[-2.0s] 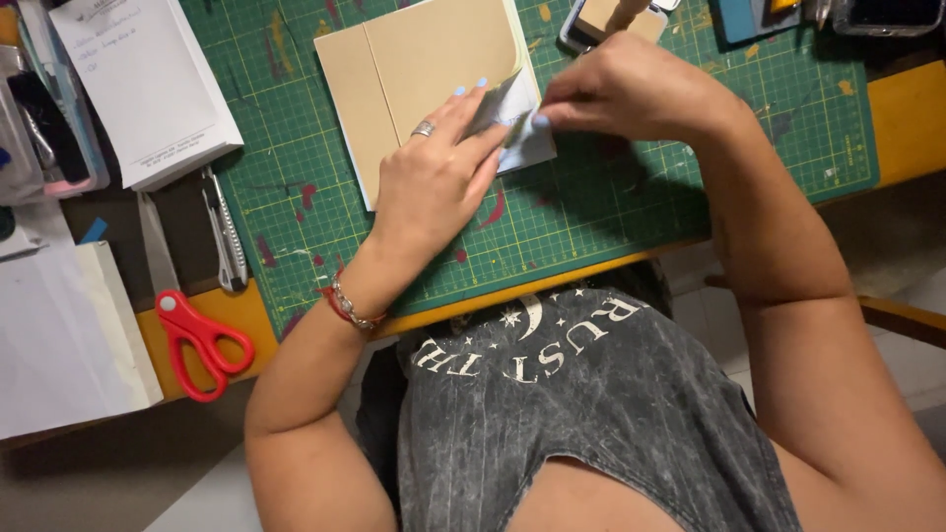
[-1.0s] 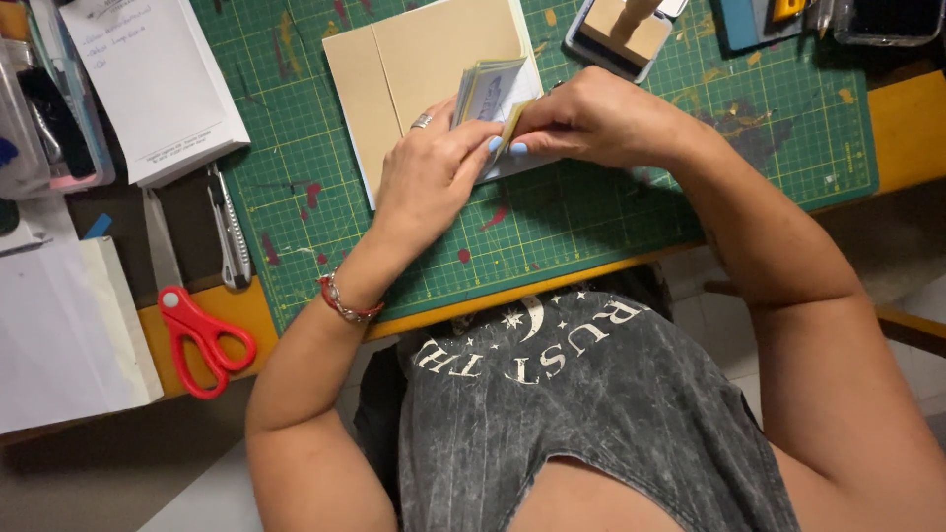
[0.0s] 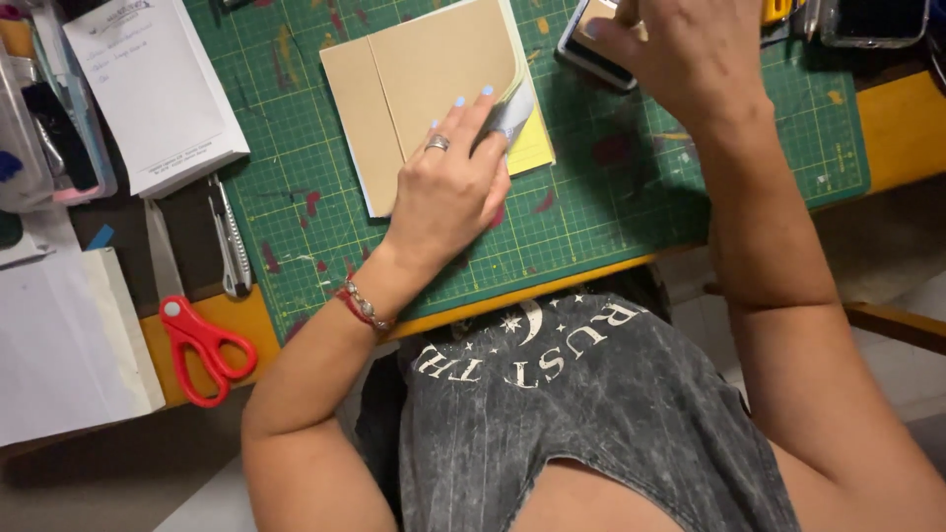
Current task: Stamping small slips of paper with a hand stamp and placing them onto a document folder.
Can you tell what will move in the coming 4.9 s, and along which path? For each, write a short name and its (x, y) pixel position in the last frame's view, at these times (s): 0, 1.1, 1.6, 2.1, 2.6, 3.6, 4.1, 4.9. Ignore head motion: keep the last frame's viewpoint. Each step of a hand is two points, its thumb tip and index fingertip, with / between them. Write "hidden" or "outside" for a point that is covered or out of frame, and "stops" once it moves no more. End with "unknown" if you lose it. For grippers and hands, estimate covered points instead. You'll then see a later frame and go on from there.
wooden hand stamp: (603, 27) hidden (602, 23) (553, 70) (496, 137) hidden hidden (587, 113)
left hand: (501, 160)/(495, 147) (439, 142)/(516, 99) (452, 143)/(493, 81) (461, 136)/(477, 72) (456, 132)/(475, 66) (477, 151)/(504, 121) (509, 175)/(486, 164) (498, 155)/(503, 141)

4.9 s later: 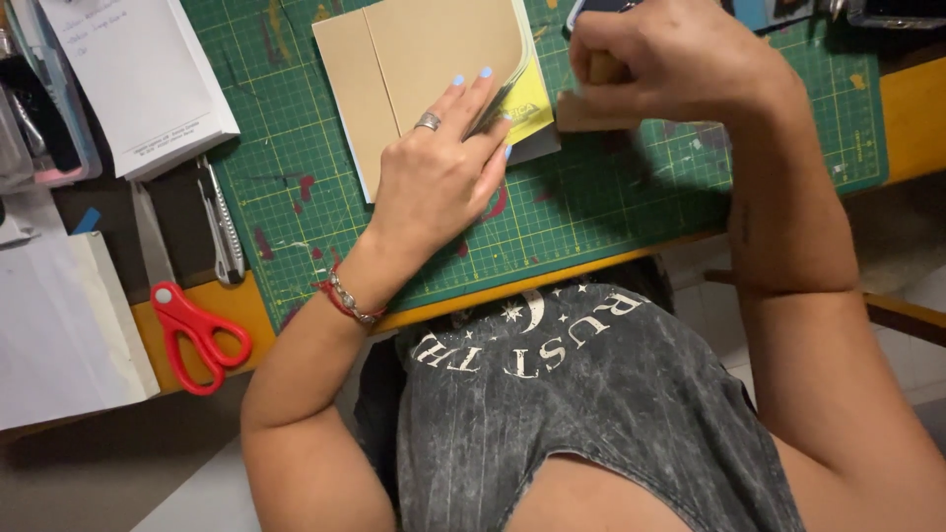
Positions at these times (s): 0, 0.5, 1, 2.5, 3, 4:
wooden hand stamp: (596, 100) (590, 111) (589, 113) (588, 115) (613, 107) (574, 123)
left hand: (501, 145)/(507, 130) (522, 151)/(507, 134) (517, 144)/(516, 128) (513, 135)/(516, 133) (510, 134)/(505, 140) (520, 137)/(518, 126)
right hand: (582, 101)/(598, 79) (568, 110)/(582, 87) (571, 111)/(580, 89) (568, 109)/(582, 91) (593, 109)/(614, 85) (557, 112)/(572, 101)

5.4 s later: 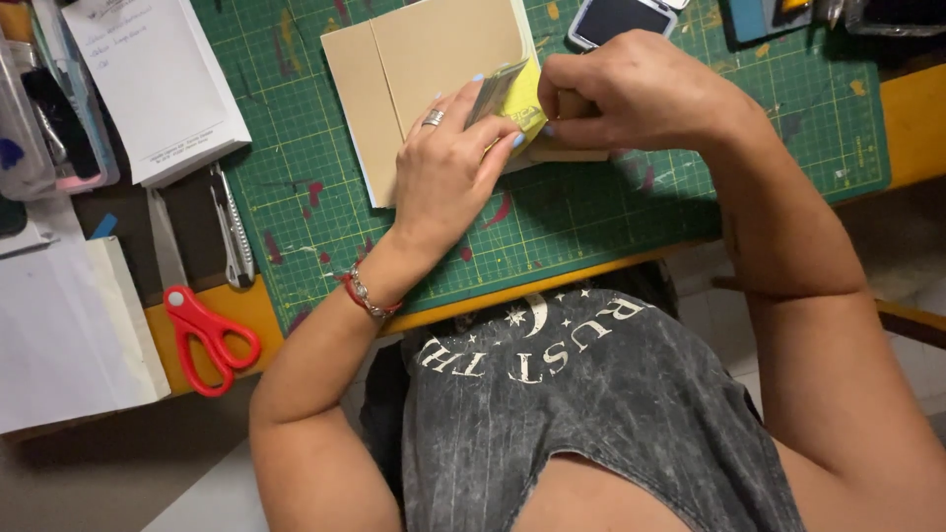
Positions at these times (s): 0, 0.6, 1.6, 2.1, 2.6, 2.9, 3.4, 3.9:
wooden hand stamp: (571, 130) (568, 127) hidden hidden (616, 7) (548, 87) (490, 133) (490, 132)
left hand: (514, 135)/(512, 135) (519, 133)/(524, 123) (511, 127)/(507, 128) (479, 108)/(478, 99) (446, 92)/(450, 88) (428, 88)/(434, 84) (408, 78)/(416, 81) (420, 82)/(427, 79)

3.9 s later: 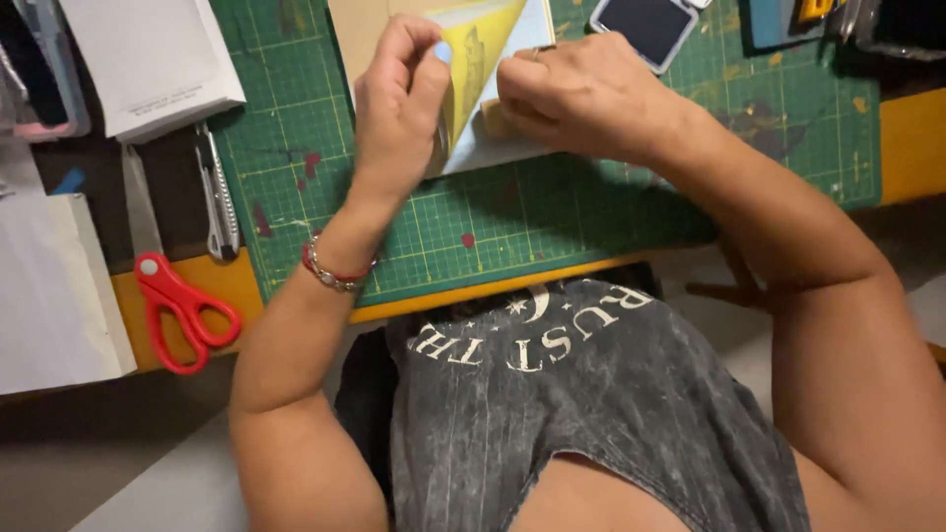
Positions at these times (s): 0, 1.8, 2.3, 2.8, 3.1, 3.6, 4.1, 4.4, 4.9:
wooden hand stamp: (501, 118) hidden hidden (638, 75) (633, 141) (633, 142) (633, 156) stops
left hand: (439, 57)/(446, 55) (517, 168)/(492, 158) (518, 151)/(489, 165) (505, 125)/(515, 119) (516, 141)/(527, 104) (513, 151)/(508, 132) (519, 157)/(524, 107) (529, 152)/(526, 107) (525, 133)/(530, 113)

